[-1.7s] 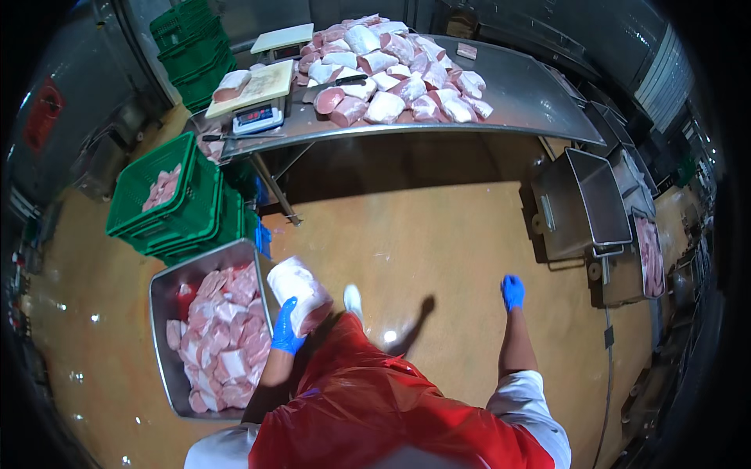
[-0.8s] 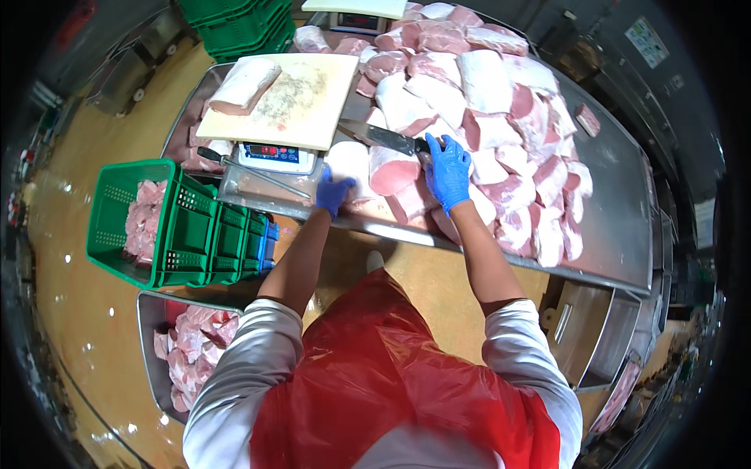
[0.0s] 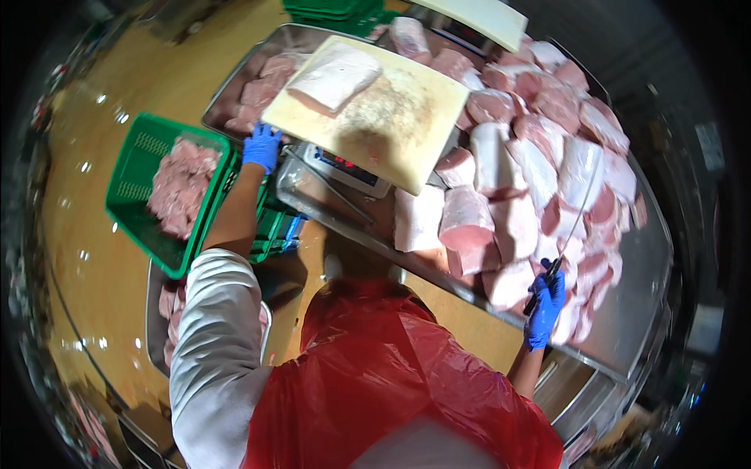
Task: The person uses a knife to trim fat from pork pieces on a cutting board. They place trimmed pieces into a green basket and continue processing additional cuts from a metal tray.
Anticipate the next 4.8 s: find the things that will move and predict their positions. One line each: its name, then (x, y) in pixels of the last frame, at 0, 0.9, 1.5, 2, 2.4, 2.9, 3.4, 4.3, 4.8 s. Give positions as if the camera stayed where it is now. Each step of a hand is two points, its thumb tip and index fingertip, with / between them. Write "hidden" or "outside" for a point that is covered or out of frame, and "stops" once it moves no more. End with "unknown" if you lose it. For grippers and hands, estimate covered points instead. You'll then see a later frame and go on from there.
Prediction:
black-handled butcher knife: (566, 246) (421, 353) (350, 465) outside (290, 435) (251, 409) (222, 426) (245, 442) outside
honing steel rod: (315, 178) (300, 287) (288, 392) (244, 435) (222, 402) (222, 414) (235, 398) (243, 402) (211, 435)
left hand: (273, 151)/(278, 134) (258, 319)/(251, 318) (272, 414)/(267, 416) (240, 443)/(237, 442) (259, 425)/(262, 428) (277, 439)/(277, 444) (286, 428)/(288, 429) (259, 427)/(255, 427) (222, 448)/(220, 447)
right hand: (537, 279)/(546, 261) (425, 313)/(422, 315) (348, 331)/(347, 334) (299, 351)/(309, 356) (356, 358)/(357, 349) (310, 314)/(308, 289) (278, 358)/(258, 346) (295, 339)/(293, 333) (206, 405)/(220, 395)

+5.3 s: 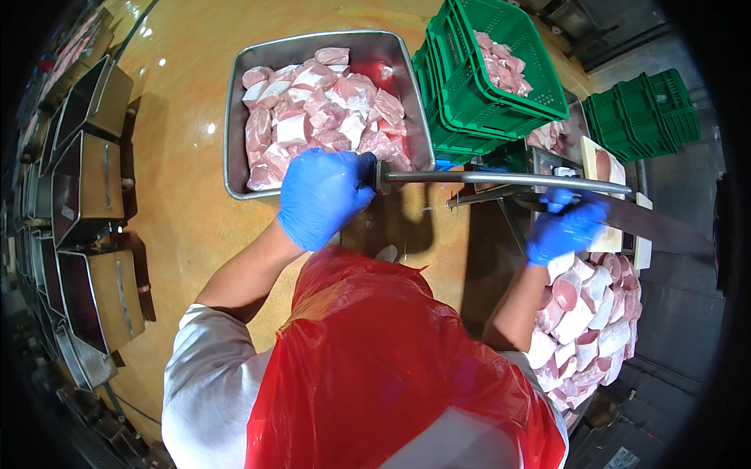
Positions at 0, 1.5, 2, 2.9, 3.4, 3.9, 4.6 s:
black-handled butcher knife: (628, 218) (474, 185) (423, 234) (387, 185) (538, 256) (628, 312) (547, 293)
honing steel rod: (487, 177) (436, 156) (451, 138) (488, 162) (478, 194) (560, 245) (518, 163)
left hand: (364, 182)/(354, 174) (345, 184)/(338, 180) (349, 172)/(342, 162) (400, 242)/(389, 244) (402, 229)/(398, 226) (501, 210)/(498, 203) (484, 169)/(478, 163)
right hand: (583, 197)/(561, 194) (467, 208)/(458, 214) (447, 252)/(449, 256) (436, 221)/(442, 199) (522, 246)/(527, 245) (602, 297)/(587, 284) (529, 310)/(523, 307)

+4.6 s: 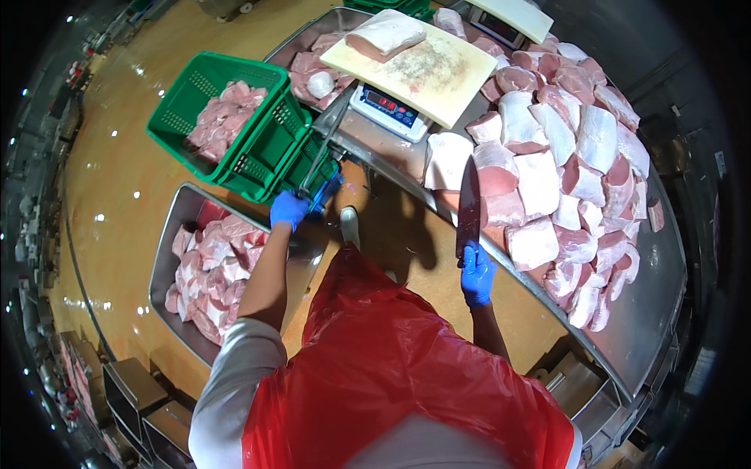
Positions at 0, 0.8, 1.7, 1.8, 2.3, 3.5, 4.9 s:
black-handled butcher knife: (469, 209) (468, 47) (413, 53) (405, 38) (422, 113) (508, 66) (467, 123)
fat-covered pork loin piece: (386, 35) (396, 40) (420, 50) stops
left hand: (304, 200)/(300, 199) (385, 28)/(387, 19) (385, 72)/(388, 57) (389, 72)/(390, 61) (381, 74)/(379, 68) (418, 69)/(398, 37) (376, 68)/(361, 59)
right hand: (467, 247)/(463, 247) (459, 63)/(450, 66) (416, 94)/(421, 86) (405, 77)/(409, 73) (444, 154)/(447, 144) (477, 85)/(490, 78) (500, 156)/(503, 145)

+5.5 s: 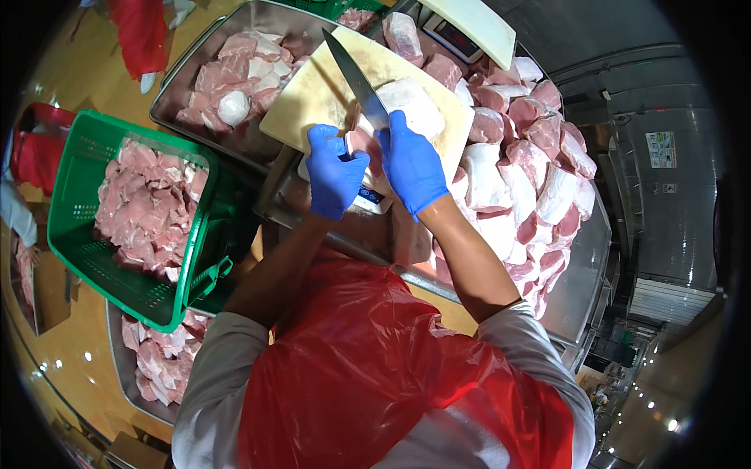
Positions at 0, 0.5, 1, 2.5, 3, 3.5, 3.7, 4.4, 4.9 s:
black-handled butcher knife: (364, 91) (430, 190) (370, 143) (414, 183) (360, 129) (467, 195) (500, 154) (392, 124) (407, 189)
fat-covered pork loin piece: (408, 115) (408, 115) (408, 115) (408, 115) (408, 115) (408, 115) (403, 119) (402, 129) (402, 129)
thin pork trimming: (361, 145) (365, 162) (358, 161) hidden hidden hidden hidden hidden hidden
thin pork trimming: hidden hidden hidden hidden (355, 142) (150, 193) hidden hidden hidden
left hand: (361, 150)/(338, 130) (351, 155)/(332, 137) (349, 158)/(335, 142) (345, 150)/(341, 141) (352, 143)/(341, 146) (154, 199)/(140, 179) (385, 140)/(360, 83) (364, 152)/(363, 145) (354, 160)/(349, 162)
right hand: (383, 141)/(393, 129) (467, 236)/(471, 223) (409, 192)/(408, 174) (447, 241)/(450, 230) (386, 178)/(388, 163) (454, 245)/(469, 223) (469, 199)/(472, 188) (407, 174)/(415, 167) (443, 228)/(439, 213)

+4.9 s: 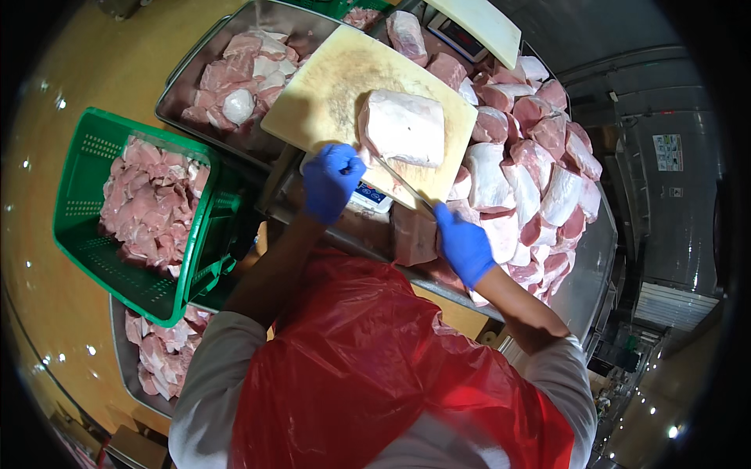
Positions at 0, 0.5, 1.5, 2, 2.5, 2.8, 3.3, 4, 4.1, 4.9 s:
black-handled butcher knife: (408, 188) (485, 162) (470, 179) (452, 156) (341, 83) (399, 165) (349, 87) (439, 206) (468, 192) (439, 130)
fat-covered pork loin piece: (402, 128) (402, 128) (404, 121) (384, 108) (381, 103) (381, 103) (381, 103) (381, 103) (381, 103) (397, 109)
thin pork trimming: (363, 156) (181, 146) hidden hidden hidden hidden hidden hidden hidden hidden
thin pork trimming: hidden hidden hidden hidden (349, 131) (348, 138) (347, 142) (174, 176) hidden hidden
left hand: (354, 158)/(349, 159) (166, 154)/(170, 154) (373, 138)/(398, 110) (353, 135)/(367, 117) (349, 140)/(346, 131) (331, 143)/(325, 137) (346, 140)/(339, 141) (162, 195)/(160, 192) (142, 198)/(133, 190) (383, 145)/(358, 114)
right hand: (445, 227)/(440, 212) (468, 211)/(478, 197) (463, 218)/(468, 214) (452, 203)/(459, 196) (367, 135)/(375, 121) (449, 207)/(441, 191) (358, 150)/(373, 137) (459, 258)/(465, 246) (462, 238)/(465, 230) (444, 171)/(450, 163)

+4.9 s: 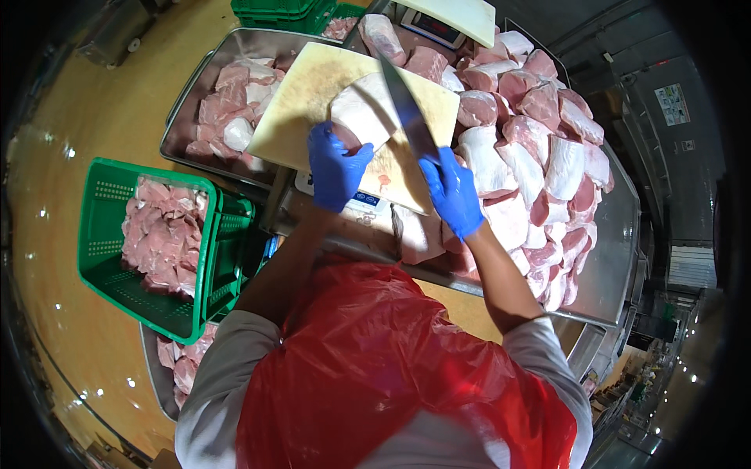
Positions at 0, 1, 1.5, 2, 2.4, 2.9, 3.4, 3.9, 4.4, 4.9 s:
black-handled butcher knife: (413, 123) (434, 134) (332, 95) (403, 157) (323, 94) (429, 180) (465, 124) (400, 148) (348, 130) (421, 144)
fat-covered pork loin piece: (366, 111) (372, 107) (373, 108) (373, 108) (373, 108) (373, 108) (385, 100) (375, 114) stops
thin pork slice: hidden hidden (340, 134) (330, 155) (329, 158) (167, 248) hidden hidden hidden hidden
left hand: (366, 148)/(334, 124) (377, 131)/(343, 104) (348, 148)/(336, 146) (324, 171)/(309, 170) (326, 177)/(313, 174) (146, 256)/(139, 240) (396, 121)/(362, 76) (360, 162)/(347, 129) (304, 187)/(304, 174) (368, 153)/(366, 142)
right hand: (425, 163)/(431, 154) (458, 184)/(461, 176) (358, 137)/(364, 125) (446, 215)/(444, 197) (350, 139)/(352, 127) (456, 231)/(459, 217) (451, 184)/(464, 160) (421, 201)/(428, 187) (386, 165)/(387, 151) (454, 210)/(452, 189)

